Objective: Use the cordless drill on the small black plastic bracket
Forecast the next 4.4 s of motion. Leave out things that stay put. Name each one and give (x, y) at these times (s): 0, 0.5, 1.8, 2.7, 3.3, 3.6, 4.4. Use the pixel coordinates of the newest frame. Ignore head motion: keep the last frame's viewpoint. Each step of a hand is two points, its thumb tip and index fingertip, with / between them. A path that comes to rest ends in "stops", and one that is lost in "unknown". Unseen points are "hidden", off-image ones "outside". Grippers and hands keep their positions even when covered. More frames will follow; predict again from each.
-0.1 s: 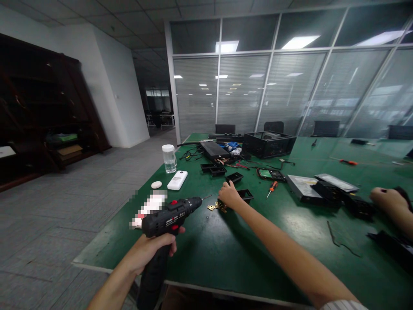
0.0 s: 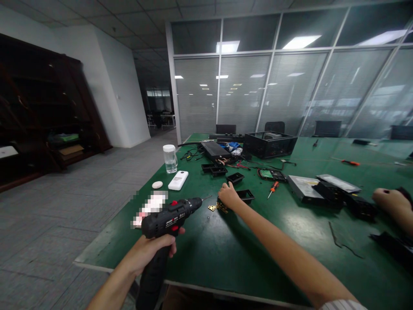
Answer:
black and red cordless drill: (164, 228) (160, 231) (200, 195) (206, 191) (218, 196) stops
small black plastic bracket: (245, 196) (237, 197) (262, 192) (260, 185) (252, 179) stops
left hand: (175, 237)/(183, 233) (172, 239)/(181, 233) (204, 195)/(213, 193) (211, 201)/(217, 199) (225, 205)/(228, 203) (223, 206)/(227, 204) (222, 207)/(226, 206)
right hand: (220, 196)/(220, 197) (233, 194)/(237, 192) (276, 185)/(264, 187) (274, 176)/(260, 177) (259, 171)/(251, 173) stops

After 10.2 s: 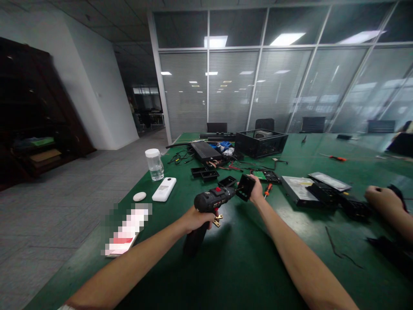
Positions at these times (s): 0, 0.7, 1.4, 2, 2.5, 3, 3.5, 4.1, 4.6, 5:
right hand: (251, 176)/(246, 176) (252, 182)/(246, 185) stops

